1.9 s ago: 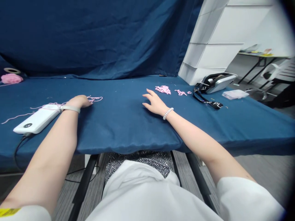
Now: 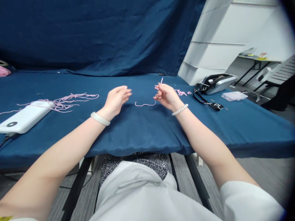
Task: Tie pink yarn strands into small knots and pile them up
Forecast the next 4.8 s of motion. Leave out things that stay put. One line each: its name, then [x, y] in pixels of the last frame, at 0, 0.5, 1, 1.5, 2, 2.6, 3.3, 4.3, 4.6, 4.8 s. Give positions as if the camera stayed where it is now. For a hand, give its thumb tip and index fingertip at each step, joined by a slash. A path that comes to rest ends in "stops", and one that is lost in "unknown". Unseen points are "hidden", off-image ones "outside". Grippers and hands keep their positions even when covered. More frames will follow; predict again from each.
pink yarn strand: [152, 104] [144, 102] [134, 94] [134, 90] [136, 107] [139, 108] [140, 110] stops
left hand: [129, 88]/[131, 90] [138, 95]/[140, 98] [112, 83]/[114, 82] [103, 76]/[106, 76] [137, 90]/[136, 93] [143, 97]/[144, 97] [147, 102]/[145, 104] [147, 98]/[145, 103] [147, 99]/[146, 105] [147, 99]/[146, 106]
right hand: [158, 83]/[157, 87] [146, 97]/[146, 101] [151, 92]/[151, 95] [161, 91]/[158, 91] [145, 90]/[145, 93] [140, 102]/[141, 105] [139, 105]/[141, 110] [142, 94]/[146, 99] [142, 96]/[145, 99] [147, 94]/[141, 97]

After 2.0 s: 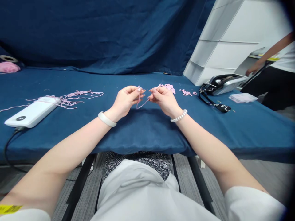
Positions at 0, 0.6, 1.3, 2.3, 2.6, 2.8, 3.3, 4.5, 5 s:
pink yarn strand: [140, 106] [143, 106] [145, 109] [144, 110] [143, 110] [145, 110] [143, 112] stops
left hand: [143, 88]/[141, 91] [149, 95]/[149, 96] [153, 100]/[150, 103] [152, 97]/[150, 102] [153, 98]/[150, 104] [153, 98]/[150, 104] [153, 98]/[149, 106] [151, 102]/[152, 104] [150, 101]/[152, 104]
right hand: [150, 88]/[150, 92] [145, 100]/[146, 103] [143, 104]/[145, 108] [148, 93]/[151, 98] [148, 94]/[150, 98] [153, 92]/[146, 95] [150, 99]/[148, 100] unknown

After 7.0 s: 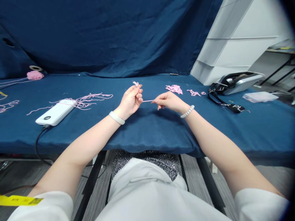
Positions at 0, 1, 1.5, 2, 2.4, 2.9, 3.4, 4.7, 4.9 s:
pink yarn strand: [144, 101] [152, 105] [151, 107] [153, 104] [153, 105] [152, 107] [154, 106] [147, 94] [148, 93]
left hand: [141, 84]/[140, 87] [158, 101]/[154, 105] [159, 104]/[157, 106] [159, 103]/[155, 106] [159, 106]/[155, 109] [160, 105]/[154, 109] [157, 103]/[157, 105] [153, 96]/[150, 98] [153, 96]/[150, 98]
right hand: [152, 102]/[153, 105] [156, 100]/[157, 102] [154, 100]/[156, 102] [156, 100]/[151, 100] [154, 104]/[145, 99] [156, 104]/[154, 105] [154, 96]/[155, 99] [145, 104]/[145, 107] [146, 101]/[149, 105]

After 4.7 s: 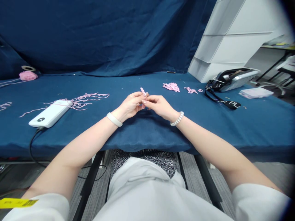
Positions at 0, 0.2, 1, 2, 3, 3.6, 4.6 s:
pink yarn strand: [143, 93] [143, 92] [147, 109] [153, 98] [152, 94] [147, 93] [142, 90]
left hand: [149, 94]/[147, 97] [149, 95]/[146, 97] [157, 104]/[151, 106] [150, 101]/[150, 104] [152, 97]/[151, 93] [152, 95]/[141, 94] [148, 92]/[138, 92]
right hand: [140, 103]/[142, 106] [142, 100]/[146, 104] [149, 97]/[151, 101] [153, 88]/[156, 93] [151, 92]/[153, 96] [152, 89]/[152, 95] [144, 97]/[146, 101]

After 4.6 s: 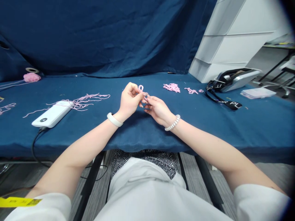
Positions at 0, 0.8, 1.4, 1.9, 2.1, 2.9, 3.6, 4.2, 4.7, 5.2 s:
pink yarn strand: [142, 90] [145, 93] [150, 93] [150, 95] [149, 94] [149, 94] [150, 94] [148, 91] [150, 96] [149, 98]
left hand: [148, 93]/[138, 93] [148, 94]/[145, 95] [150, 95]/[148, 94] [151, 96]/[150, 95] [150, 95]/[149, 95] [150, 94]/[149, 91] [152, 94]/[145, 92] [151, 94]/[143, 91] [153, 95]/[145, 94] [153, 97]/[147, 97]
right hand: [144, 98]/[146, 101] [145, 98]/[147, 101] [150, 90]/[152, 95] [152, 89]/[152, 93] [153, 90]/[152, 94] [152, 90]/[152, 95] [156, 93]/[154, 95] [153, 93]/[152, 96] stops

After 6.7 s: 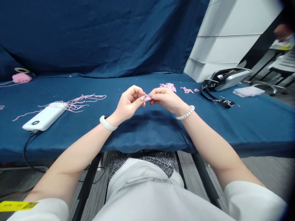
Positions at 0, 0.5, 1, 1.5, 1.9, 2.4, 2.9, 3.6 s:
pink yarn strand: [147, 98] [146, 101] [147, 100] [145, 97] [144, 97] [144, 97] [144, 105] [140, 97]
left hand: [148, 98]/[143, 97] [149, 102]/[146, 99] [146, 99]/[145, 97] [144, 96]/[143, 95] [144, 97]/[142, 95] [143, 96]/[142, 94] [142, 105]/[142, 101] [141, 94]/[138, 91]
right hand: [148, 97]/[150, 99] [146, 99]/[149, 103] [147, 104]/[147, 103] [148, 99]/[147, 93] [148, 97]/[149, 95] [148, 101]/[144, 93] [144, 111]/[144, 110] [143, 106]/[144, 108]

